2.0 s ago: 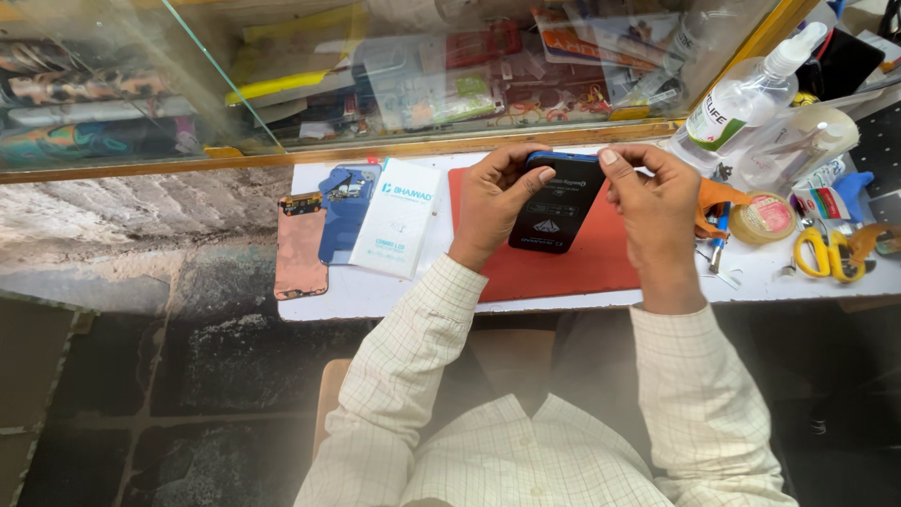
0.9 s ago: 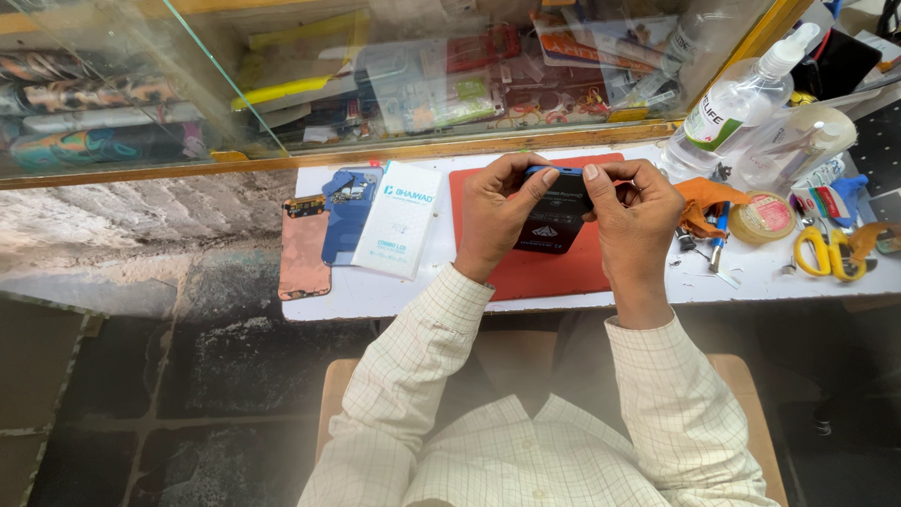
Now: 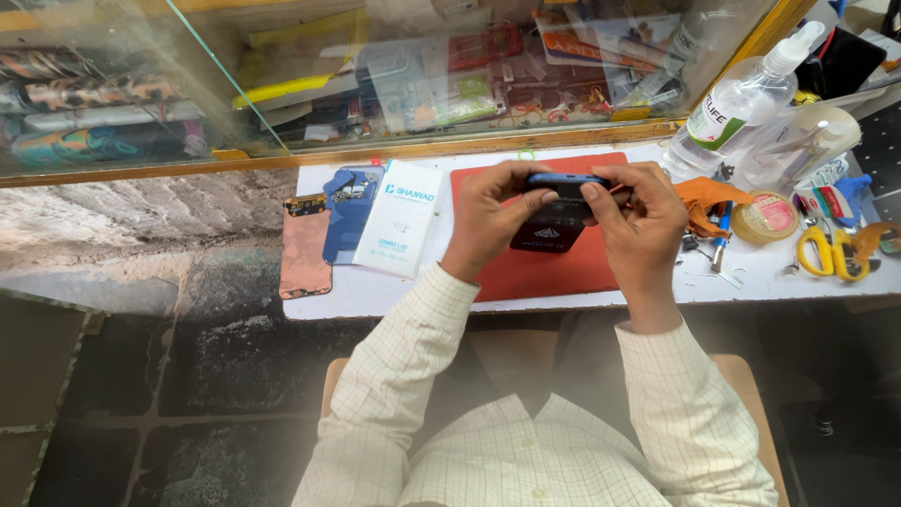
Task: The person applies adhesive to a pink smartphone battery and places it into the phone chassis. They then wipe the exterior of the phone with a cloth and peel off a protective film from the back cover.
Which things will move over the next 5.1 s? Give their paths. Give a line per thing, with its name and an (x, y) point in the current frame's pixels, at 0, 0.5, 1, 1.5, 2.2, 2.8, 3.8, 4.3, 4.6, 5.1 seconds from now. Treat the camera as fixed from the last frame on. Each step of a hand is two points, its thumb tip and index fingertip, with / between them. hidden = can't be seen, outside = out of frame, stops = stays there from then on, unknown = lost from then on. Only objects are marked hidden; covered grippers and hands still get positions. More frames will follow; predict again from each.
blue smartphone with open back: (558, 213) (540, 224) (540, 233) (542, 224) (566, 183) (550, 192) (527, 244) stops
left hand: (551, 194)/(549, 174) (569, 274)/(580, 259) (548, 277)/(558, 223) (545, 260)/(541, 193) (570, 219)/(528, 173) (541, 178)/(550, 160) (542, 245)/(550, 216) (581, 245)/(598, 210) (568, 244)/(565, 216) (559, 242)/(568, 210)
right hand: (589, 187)/(596, 175) (596, 244)/(580, 226) (591, 241)/(576, 210) (587, 211)/(580, 171) (586, 172)/(610, 137) (575, 177)/(596, 142) (597, 237)/(600, 220) (597, 230)/(590, 215) (595, 227)/(586, 216) (594, 229)/(581, 220)

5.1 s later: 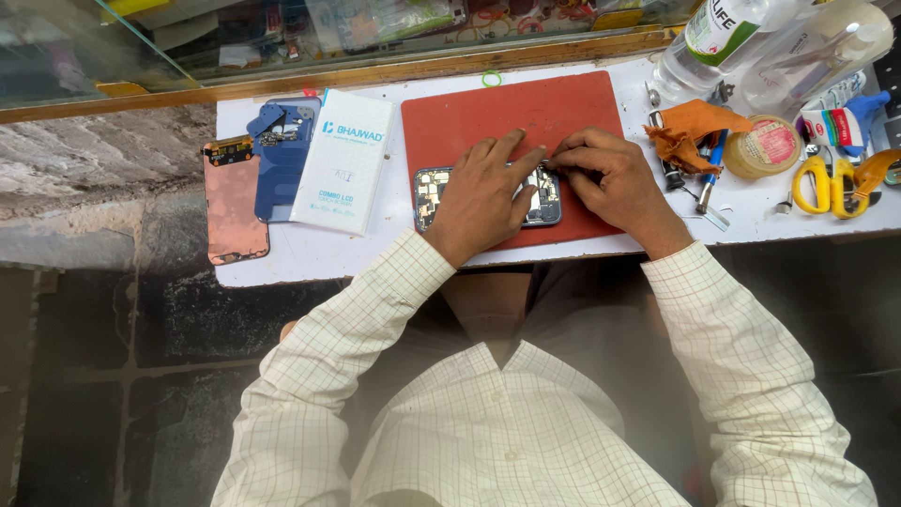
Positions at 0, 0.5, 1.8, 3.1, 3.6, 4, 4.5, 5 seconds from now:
left hand: (529, 189)/(539, 150) (532, 174)/(535, 145) (515, 172)/(527, 162) (550, 224)/(537, 166) (532, 227)/(525, 158) (433, 212)/(406, 193) (428, 209)/(416, 207) (421, 207)/(415, 190)
right hand: (569, 172)/(553, 162) (568, 171)/(556, 159) (571, 177)/(553, 168) (571, 181)/(555, 168) (567, 174)/(558, 160) (548, 199)/(561, 155) (541, 217)/(550, 190) (548, 214)/(557, 181)

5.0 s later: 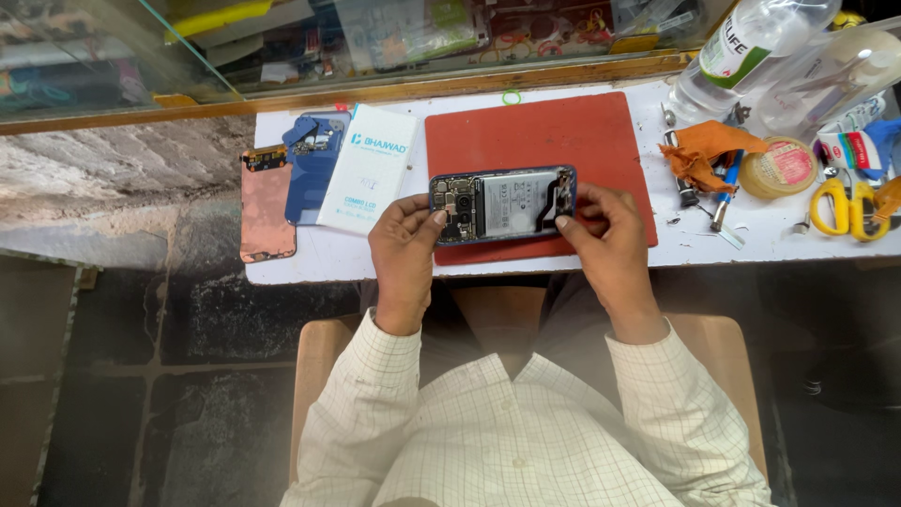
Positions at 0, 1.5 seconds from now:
blue smartphone with open back: (503, 206) (547, 136)
left hand: (441, 211)/(435, 195) (528, 119)/(535, 90)
right hand: (563, 223)/(572, 191) (576, 91)/(580, 69)

